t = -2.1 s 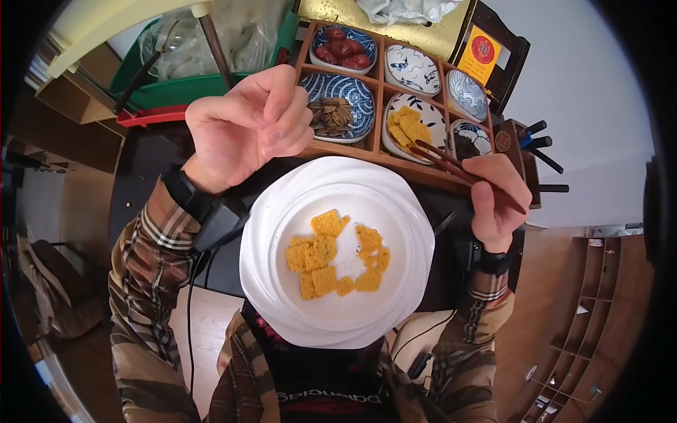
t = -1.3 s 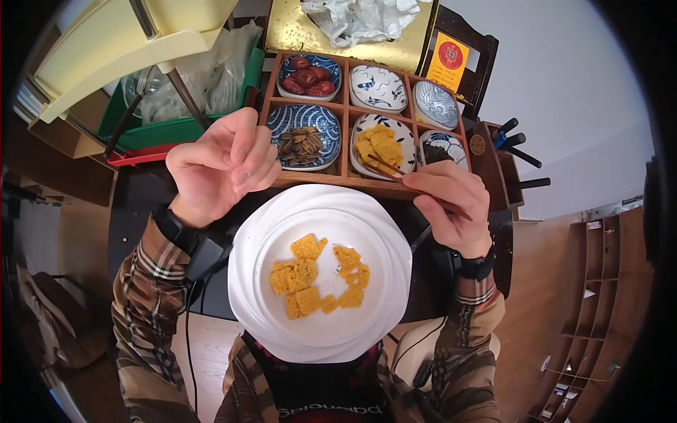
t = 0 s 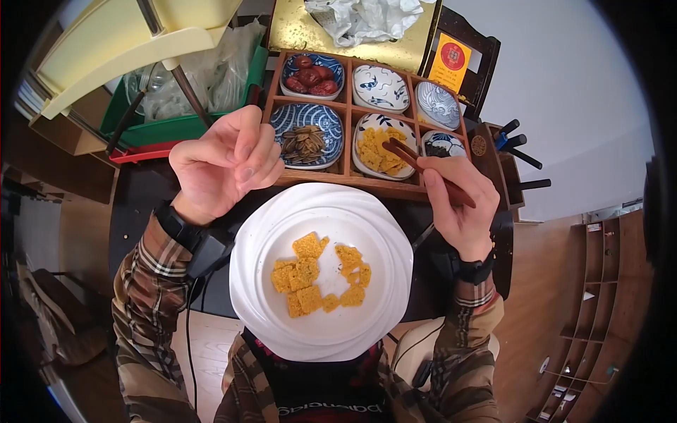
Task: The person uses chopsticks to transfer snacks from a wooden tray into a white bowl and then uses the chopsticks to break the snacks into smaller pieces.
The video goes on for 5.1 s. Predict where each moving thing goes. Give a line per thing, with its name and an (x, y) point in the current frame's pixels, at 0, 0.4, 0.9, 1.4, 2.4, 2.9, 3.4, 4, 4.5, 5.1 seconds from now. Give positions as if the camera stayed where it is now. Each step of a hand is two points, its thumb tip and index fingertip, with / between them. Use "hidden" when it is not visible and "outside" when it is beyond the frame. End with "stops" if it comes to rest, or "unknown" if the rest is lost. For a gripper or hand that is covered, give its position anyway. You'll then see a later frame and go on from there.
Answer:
reddish-brown wooden tongs: (428, 171) (442, 157) (432, 156) (426, 168) (351, 221) (412, 158) (456, 137) (453, 148) (449, 153) (441, 152)
square yellow cracker: hidden hidden (380, 150) (360, 172) (290, 260) (297, 256) stops
left hand: (239, 151)/(230, 154) (233, 144)/(225, 148) (227, 139)/(228, 138) (231, 140)/(229, 139) unknown
right hand: (427, 170)/(427, 161) (447, 155)/(438, 150) (443, 150)/(434, 143) (458, 154)/(441, 150) (365, 204)/(352, 207) (445, 143)/(430, 149) (479, 136)/(466, 133) (450, 141)/(450, 139) (443, 142)/(443, 147) (441, 143)/(437, 144)

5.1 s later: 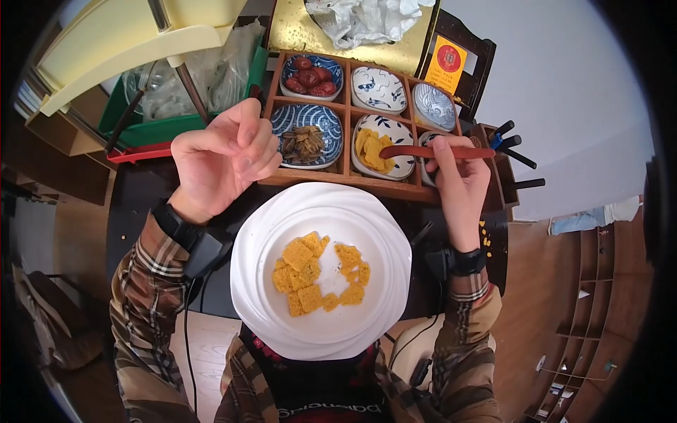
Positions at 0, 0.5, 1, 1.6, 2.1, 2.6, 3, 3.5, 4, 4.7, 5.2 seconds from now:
reddish-brown wooden tongs: (438, 152) (440, 154) (431, 155) (430, 154) (432, 156) (442, 153) (444, 150) (445, 150) (446, 148) (449, 149) (431, 181)
right hand: (437, 143)/(433, 145) (438, 144)/(434, 145) (429, 146)/(424, 147) (425, 148)/(421, 146) (424, 148)/(418, 144) (437, 143)/(430, 143) (455, 135)/(434, 141) (464, 134)/(435, 141) (474, 133)/(438, 141) (482, 135)/(442, 141) (435, 181)/(428, 163)

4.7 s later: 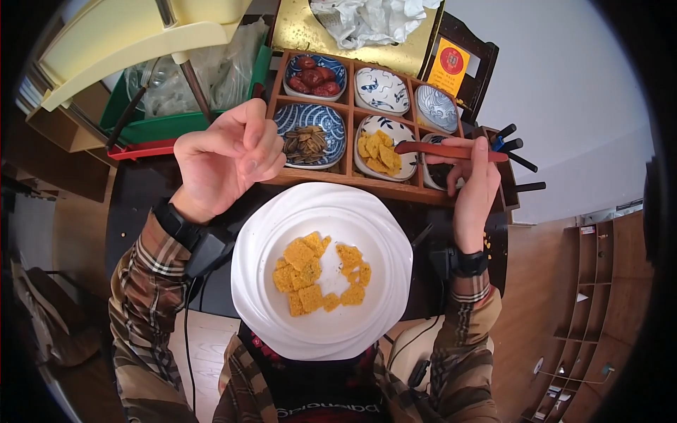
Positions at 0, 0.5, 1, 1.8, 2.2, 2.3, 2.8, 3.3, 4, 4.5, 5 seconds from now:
reddish-brown wooden tongs: (452, 151) (434, 183) (419, 187) (440, 168) (449, 159) (437, 180) (360, 246) (346, 255) (444, 152) (444, 153) (422, 159)
square yellow cracker: hidden hidden hidden hidden (391, 163) (375, 195) (304, 282) (293, 284) (300, 281) stops
right hand: (485, 138)/(445, 143) (438, 183)/(431, 165) (407, 197)/(412, 182) (427, 161)/(432, 154) (458, 150)/(449, 150) (447, 165)/(438, 167) (355, 244)/(351, 240) (340, 266)/(337, 250) (465, 138)/(444, 144) (446, 142)/(438, 145) (422, 154)/(415, 148)

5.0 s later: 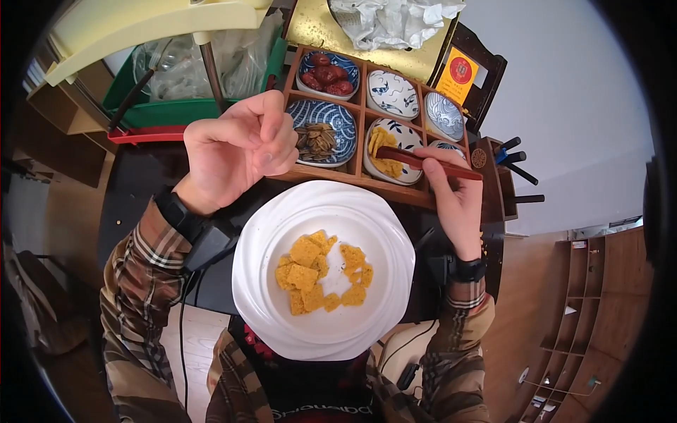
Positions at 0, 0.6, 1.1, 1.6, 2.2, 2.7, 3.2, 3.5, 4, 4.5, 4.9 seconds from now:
reddish-brown wooden tongs: (429, 164) (430, 161) (443, 162) (426, 166) (433, 183) (425, 185) (435, 175) (441, 171) (427, 204) (380, 230) (379, 234)
square yellow cracker: hidden hidden hidden hidden hidden hidden hidden (394, 155) (349, 222) (305, 257) (303, 254)
right hand: (430, 159)/(423, 153) (427, 161)/(423, 149) (440, 159)/(433, 149) (423, 165)/(417, 151) (430, 180)/(425, 166) (414, 188)/(415, 176) (425, 176)/(425, 162) (436, 169)/(432, 159) (444, 188)/(430, 184) (383, 225)/(372, 223) (379, 228)/(367, 225)

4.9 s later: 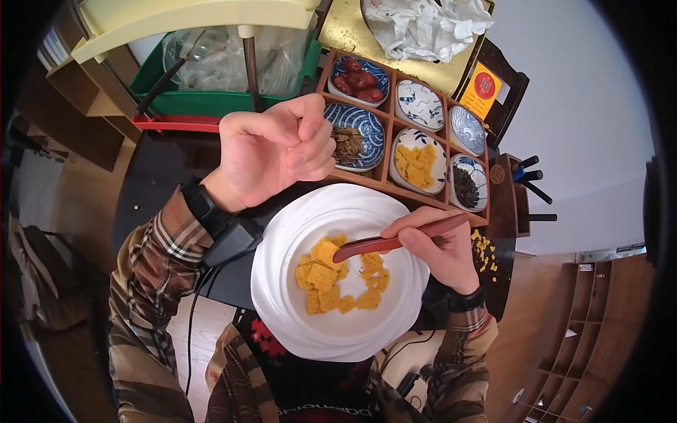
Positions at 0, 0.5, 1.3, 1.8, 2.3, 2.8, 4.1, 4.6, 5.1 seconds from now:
reddish-brown wooden tongs: (401, 240) (411, 230) (474, 187) (463, 181) (460, 178) (451, 169) (472, 180) stops
right hand: (401, 234)/(390, 231) (413, 224)/(402, 223) (479, 175)/(467, 178) (475, 168)/(458, 173) (465, 176)/(457, 166) (454, 176)/(450, 161) (476, 172)/(468, 172) (483, 167)/(467, 169) (492, 166)/(469, 167)

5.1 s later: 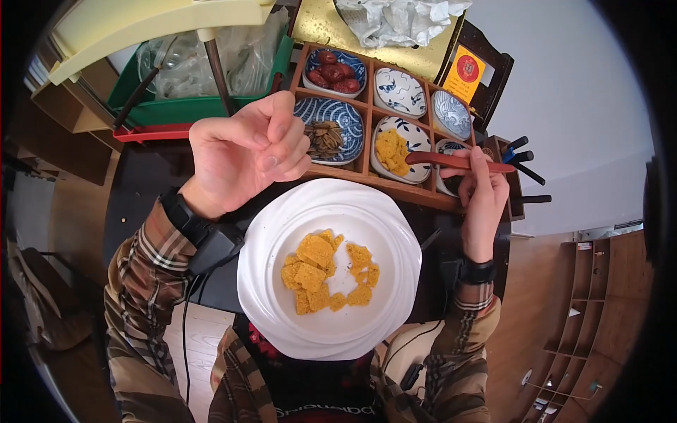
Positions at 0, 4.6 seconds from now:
reddish-brown wooden tongs: (460, 163) (445, 155)
right hand: (478, 150)/(455, 152) (458, 152)/(446, 147)

